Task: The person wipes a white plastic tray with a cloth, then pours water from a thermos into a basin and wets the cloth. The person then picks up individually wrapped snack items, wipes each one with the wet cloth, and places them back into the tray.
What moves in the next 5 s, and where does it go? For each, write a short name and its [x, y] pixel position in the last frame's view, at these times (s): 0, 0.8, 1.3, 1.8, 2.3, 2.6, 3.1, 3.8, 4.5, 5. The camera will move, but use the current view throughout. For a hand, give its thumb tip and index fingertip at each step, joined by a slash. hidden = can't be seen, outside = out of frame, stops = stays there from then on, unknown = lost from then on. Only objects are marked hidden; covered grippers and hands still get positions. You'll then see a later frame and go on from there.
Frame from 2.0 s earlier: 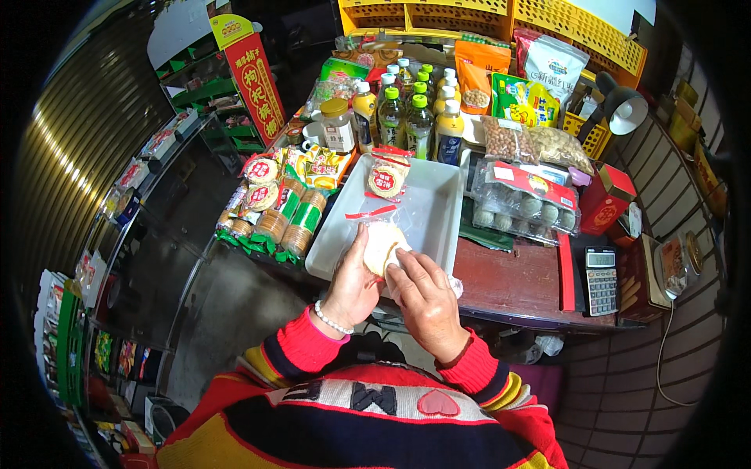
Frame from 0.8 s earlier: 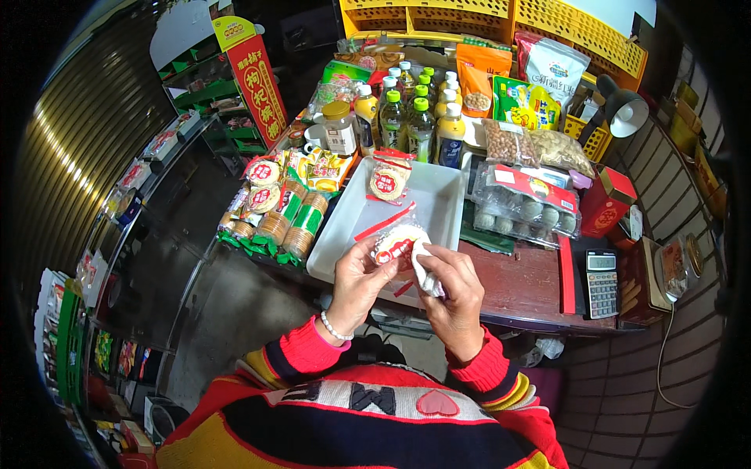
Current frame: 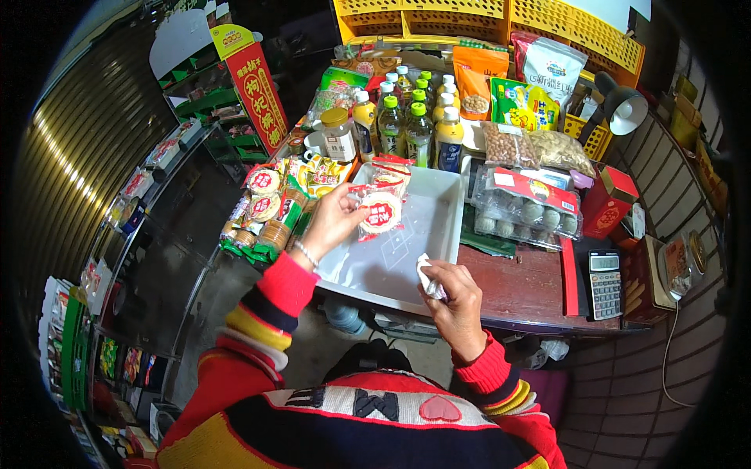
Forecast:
wrapped round rice cracker with red label: [379, 212] [383, 196] stops
wrapped round rice cracker with red label: [264, 205] [264, 205] [264, 205] [264, 205] [264, 205] [265, 206] [288, 196] [392, 257] [386, 263] [384, 255]
white cloth: [428, 278] [430, 280] [434, 279] [434, 278] [433, 277] [432, 278] [435, 277] [410, 236] [397, 245] [452, 301]
left hand: [368, 212]/[366, 194] [373, 194]/[370, 174] [342, 185]/[338, 171] [255, 204]/[243, 215] [255, 210]/[252, 226] [261, 211]/[252, 217] [273, 196]/[276, 187] [381, 252]/[397, 233] [371, 246]/[400, 235] [372, 247]/[381, 228]
right hand: [428, 293]/[427, 269] [432, 294]/[427, 270] [431, 290]/[431, 268] [431, 289]/[428, 267] [431, 288]/[430, 268] [429, 288]/[429, 267] [431, 286]/[432, 267] [408, 275]/[404, 245] [404, 277]/[397, 248] [401, 302]/[392, 279]

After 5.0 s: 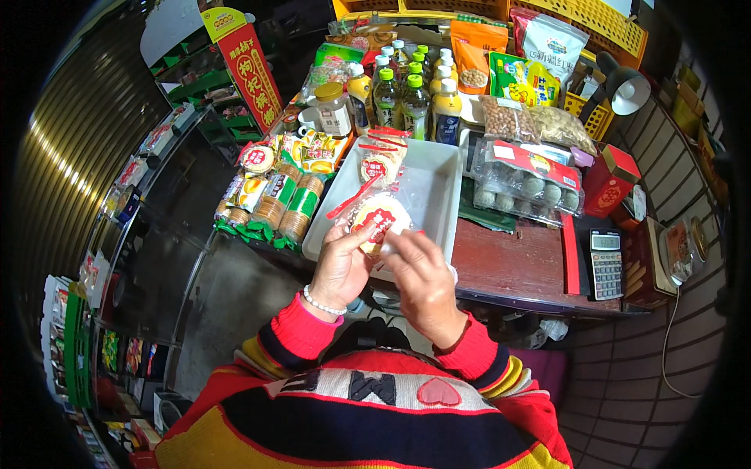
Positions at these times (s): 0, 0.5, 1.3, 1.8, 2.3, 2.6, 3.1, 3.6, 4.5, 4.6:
wrapped round rice cracker with red label: [380, 224] [374, 219] [381, 228] [387, 225] [388, 233] [385, 238] [385, 238] [369, 225] [388, 225] [394, 228]
white cloth: [452, 274] [407, 221] [429, 272] [422, 250] [398, 232] [409, 232] [424, 221] [450, 274] [437, 251] [438, 254]
left hand: [367, 218]/[377, 199] [360, 213]/[367, 193] [361, 219]/[378, 197] [373, 222]/[384, 204] [369, 221]/[395, 209] [365, 226]/[388, 210] [383, 240]/[387, 210] [364, 220]/[369, 202] [395, 246]/[396, 202] [396, 247]/[402, 204]
right hand: [399, 276]/[389, 251] [413, 258]/[401, 232] [423, 246]/[429, 222] [420, 267]/[418, 245] [393, 267]/[385, 236] [414, 255]/[404, 230] [432, 246]/[420, 218] [401, 275]/[390, 253] [409, 244]/[413, 236] [413, 244]/[413, 237]

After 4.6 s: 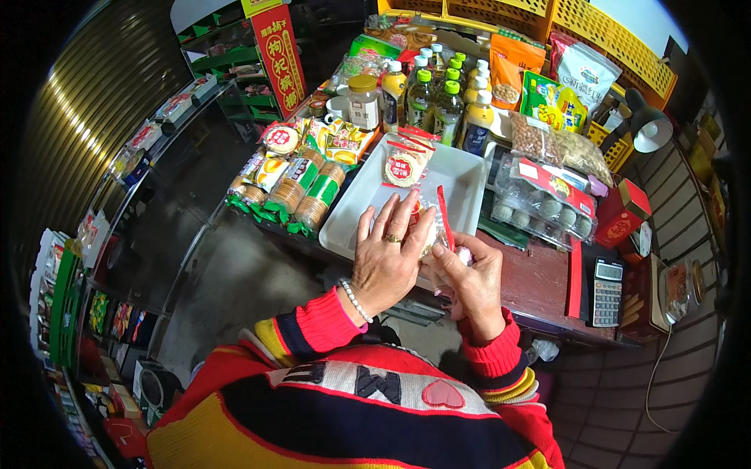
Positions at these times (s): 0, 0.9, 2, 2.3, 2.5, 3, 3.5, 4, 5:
wrapped round rice cracker with red label: [424, 229] [402, 209] [400, 173] stops
wrapped round rice cracker with red label: [280, 138] [280, 138] [280, 138] [280, 138] [280, 138] [282, 139] [357, 163] [391, 222] [364, 219]
white cloth: [459, 260] [461, 275] [453, 272] [463, 270] [462, 255] [431, 272] [438, 199] [436, 196] [389, 220]
left hand: [417, 247]/[432, 206] [397, 204]/[401, 179] [387, 163]/[394, 146] [374, 145]/[375, 124] [290, 113]/[278, 101] [275, 137]/[265, 139] [344, 155]/[349, 140] [380, 215]/[383, 191] [334, 203]/[369, 188]
right hand: [436, 247]/[435, 240] [451, 257]/[457, 230] [449, 258]/[453, 238] [467, 241]/[463, 235] [477, 233]/[470, 215] [447, 236]/[435, 228] [419, 233]/[432, 177] [435, 226]/[428, 188] [402, 252]/[383, 220]

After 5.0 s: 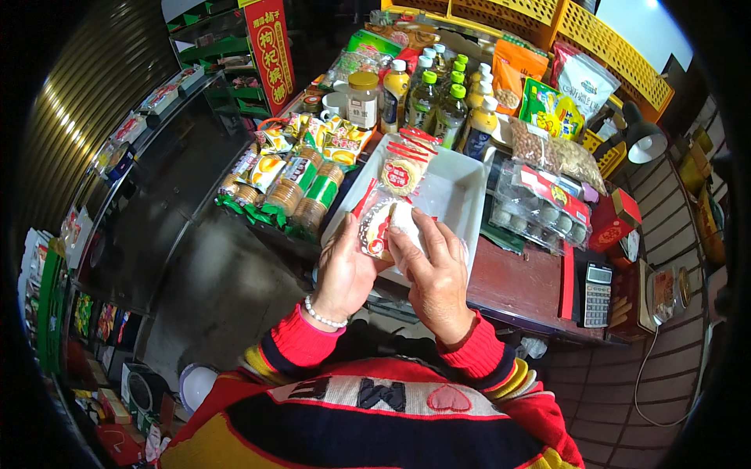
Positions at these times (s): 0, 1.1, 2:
wrapped round rice cracker with red label: [380, 229] [494, 229] [406, 246]
white cloth: [402, 229] [535, 246] [457, 232]
left hand: [348, 211]/[382, 194] [481, 214]/[491, 210] [396, 230]/[410, 220]
right hand: [414, 260]/[398, 229] [538, 249]/[536, 217] [440, 244]/[451, 208]

